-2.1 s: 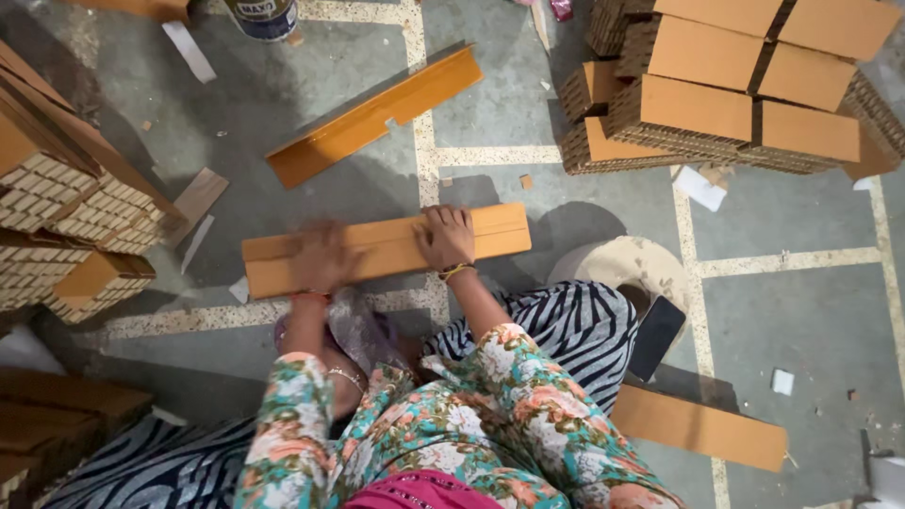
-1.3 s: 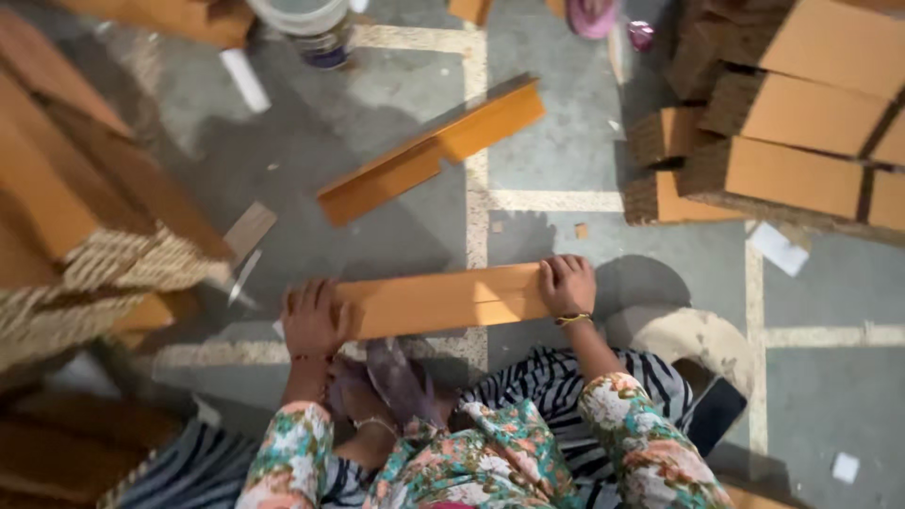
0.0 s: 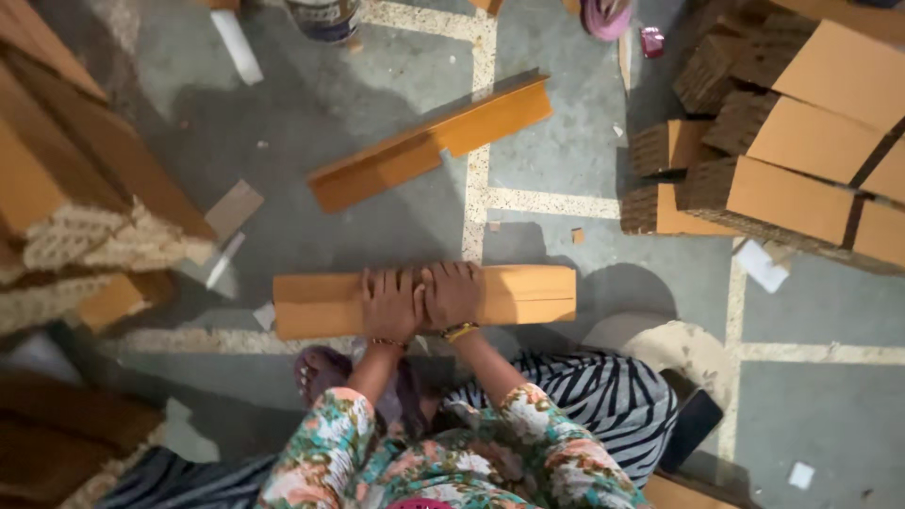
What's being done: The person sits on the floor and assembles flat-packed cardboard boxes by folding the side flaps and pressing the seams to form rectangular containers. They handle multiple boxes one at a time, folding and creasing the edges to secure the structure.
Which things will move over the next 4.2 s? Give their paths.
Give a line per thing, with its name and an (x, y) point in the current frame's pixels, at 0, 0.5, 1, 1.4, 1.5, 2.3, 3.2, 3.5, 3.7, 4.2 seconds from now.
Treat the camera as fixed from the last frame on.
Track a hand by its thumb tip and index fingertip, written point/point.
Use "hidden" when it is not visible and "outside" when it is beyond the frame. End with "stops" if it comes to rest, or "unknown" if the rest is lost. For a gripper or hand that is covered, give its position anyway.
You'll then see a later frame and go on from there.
long orange-brown cardboard block: (424, 300) (429, 300) (427, 294) (422, 291) (422, 294) (405, 305) (416, 308) (422, 312) (421, 311) (407, 276)
left hand: (422, 289)/(409, 270) (424, 286)/(412, 270) (296, 281)/(292, 280) (295, 275)/(295, 270) (296, 275)/(296, 271) (390, 286)/(384, 279) (297, 280)/(291, 284) (289, 290)/(286, 299) (285, 290)/(281, 296) (270, 260)/(264, 264)
right hand: (426, 281)/(431, 276) (430, 280)/(434, 270) (560, 255)/(553, 255) (555, 253)/(548, 254) (554, 255)/(549, 255) (392, 282)/(400, 277) (522, 278)/(527, 274) (551, 275)/(550, 275) (549, 269)/(545, 268) (571, 269)/(559, 276)

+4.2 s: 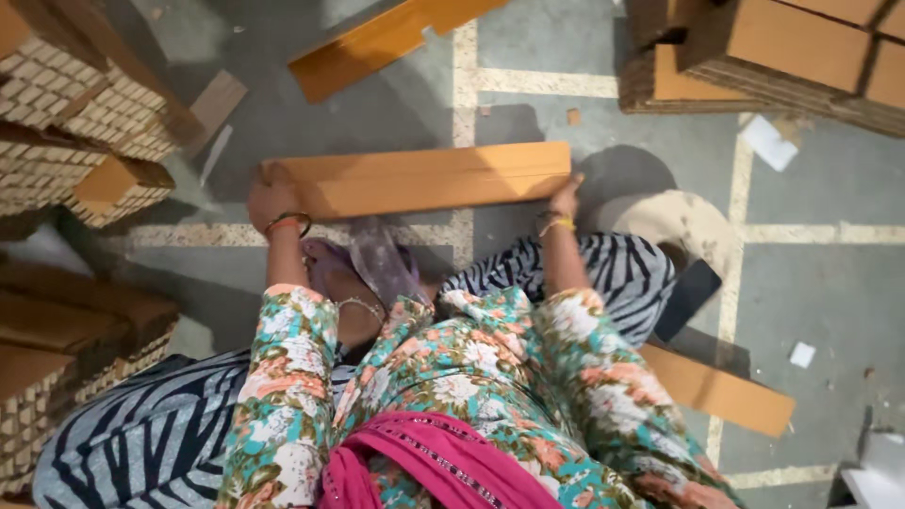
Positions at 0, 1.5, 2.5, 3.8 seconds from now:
long orange-brown cardboard block: (416, 180) (443, 173) stops
left hand: (276, 161)/(271, 169) (290, 194)/(290, 194) (315, 207)/(302, 202) (313, 220)/(303, 201)
right hand: (586, 166)/(573, 180) (614, 144)/(580, 143) (562, 170)/(586, 158) (563, 173)/(584, 165)

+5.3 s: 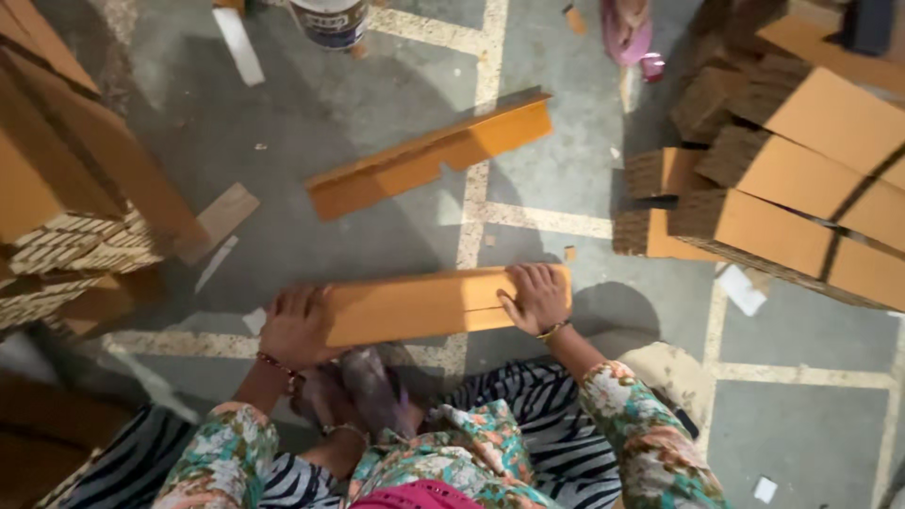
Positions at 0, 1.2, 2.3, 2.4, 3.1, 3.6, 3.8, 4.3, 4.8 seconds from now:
long orange-brown cardboard block: (424, 305) (456, 324) (433, 336) (433, 334) (433, 338) (445, 318) (440, 313) (448, 329) (429, 334)
left hand: (352, 349)/(329, 288) (462, 336)/(447, 299) (355, 384)/(329, 324) (356, 383)/(329, 324) (370, 379)/(347, 318) (458, 334)/(441, 291) (458, 329)/(444, 284) (456, 340)/(443, 296) (343, 378)/(330, 312)
right hand: (502, 296)/(512, 272) (456, 323)/(461, 297) (534, 324)/(537, 295) (535, 323)/(536, 295) (507, 328)/(519, 299) (450, 308)/(460, 289) (451, 302)/(459, 285) (459, 316)/(463, 299) (540, 312)/(537, 290)

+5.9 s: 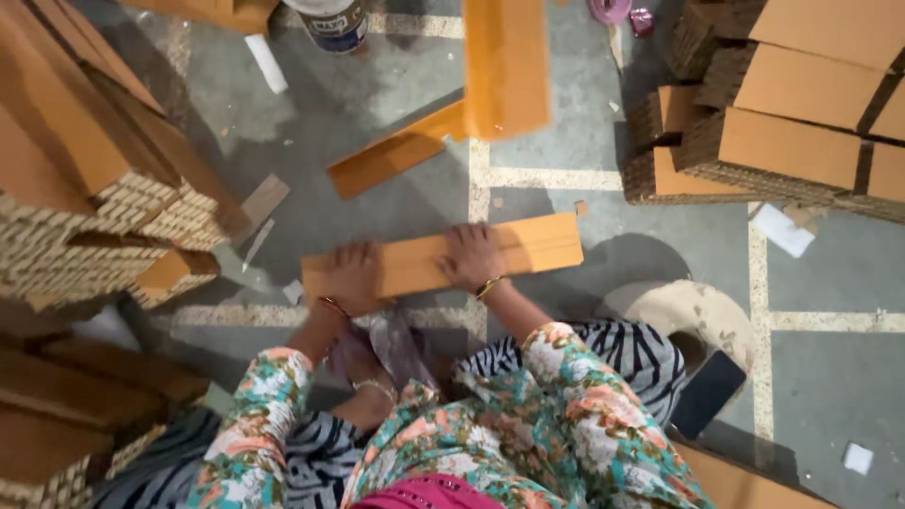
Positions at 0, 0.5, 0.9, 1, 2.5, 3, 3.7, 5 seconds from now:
left hand: (390, 302)/(374, 243) (433, 284)/(412, 224) (416, 294)/(407, 235) (401, 299)/(395, 238) (450, 287)/(426, 231) (466, 270)/(442, 218) (335, 249)/(327, 249) (423, 255)/(411, 246)
right hand: (444, 259)/(453, 231) (447, 235)/(451, 216) (443, 245)/(449, 235) (452, 249)/(457, 234) (452, 251)/(466, 227) (452, 234)/(463, 217) (531, 235)/(531, 225) (450, 250)/(455, 240)

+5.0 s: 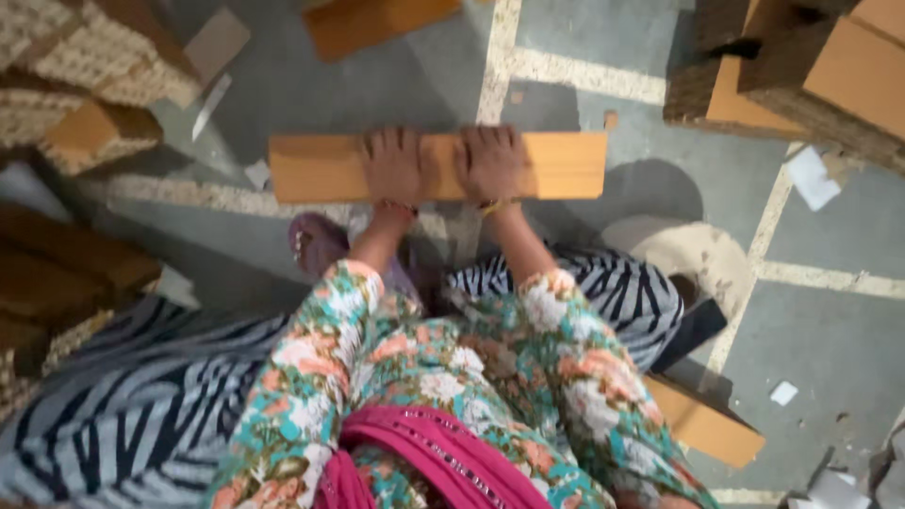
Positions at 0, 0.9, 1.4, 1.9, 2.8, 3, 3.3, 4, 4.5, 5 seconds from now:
long orange-brown cardboard block: (438, 167) (450, 151) (432, 175) (430, 143) (436, 155) (441, 159) (434, 152) (445, 148) (448, 146) (429, 151)
left hand: (427, 148)/(413, 135) (440, 130)/(431, 122) (292, 148)/(289, 149) (237, 126)/(245, 128) (258, 104)/(265, 118) (263, 107)/(268, 123) (278, 102)/(256, 93) (435, 114)/(427, 115) (424, 111)/(412, 114) (302, 95)/(294, 101)
right hand: (462, 147)/(468, 136) (492, 135)/(492, 120) (569, 138)/(564, 140) (617, 130)/(608, 139) (605, 141)/(605, 155) (609, 143)/(619, 151) (569, 127)/(578, 131) (440, 116)/(448, 121) (457, 126)/(462, 124) (561, 134)/(567, 140)

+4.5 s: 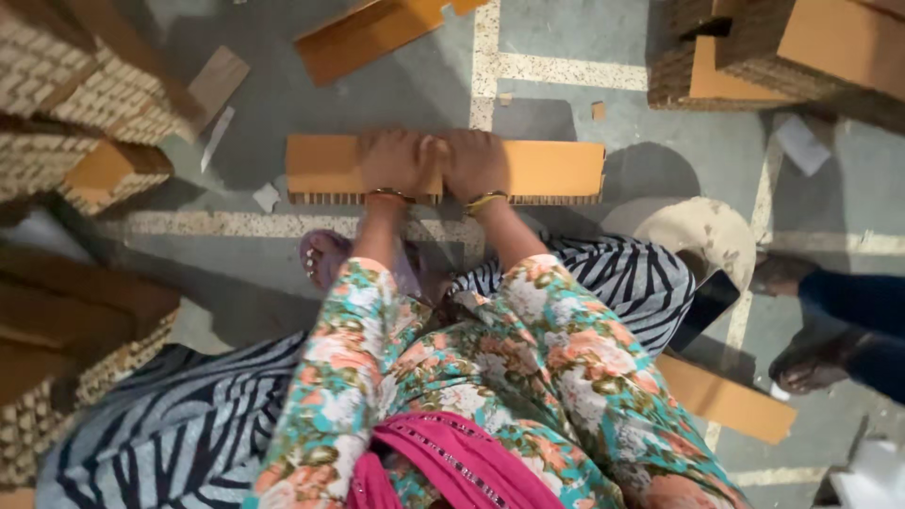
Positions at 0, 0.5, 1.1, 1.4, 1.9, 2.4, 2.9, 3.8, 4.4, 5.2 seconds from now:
long orange-brown cardboard block: (445, 168) (427, 175) (426, 170) (437, 161) (437, 166) (439, 166) (430, 185) (427, 176) (438, 174) (430, 175)
left hand: (417, 139)/(405, 142) (298, 143)/(291, 150) (304, 140)/(297, 141) (407, 140)/(400, 137) (427, 139)/(416, 137) (420, 142)/(408, 138) (296, 151)/(289, 150) (360, 150)/(347, 144) (446, 149)/(438, 148) (283, 132)/(266, 136)
right hand: (451, 148)/(456, 145) (554, 138)/(560, 143) (530, 143)/(541, 142) (447, 140)/(457, 133) (436, 138)/(449, 137) (453, 149)/(459, 136) (547, 162)/(553, 156) (495, 160)/(504, 146) (451, 150)/(452, 143) (589, 134)/(588, 139)

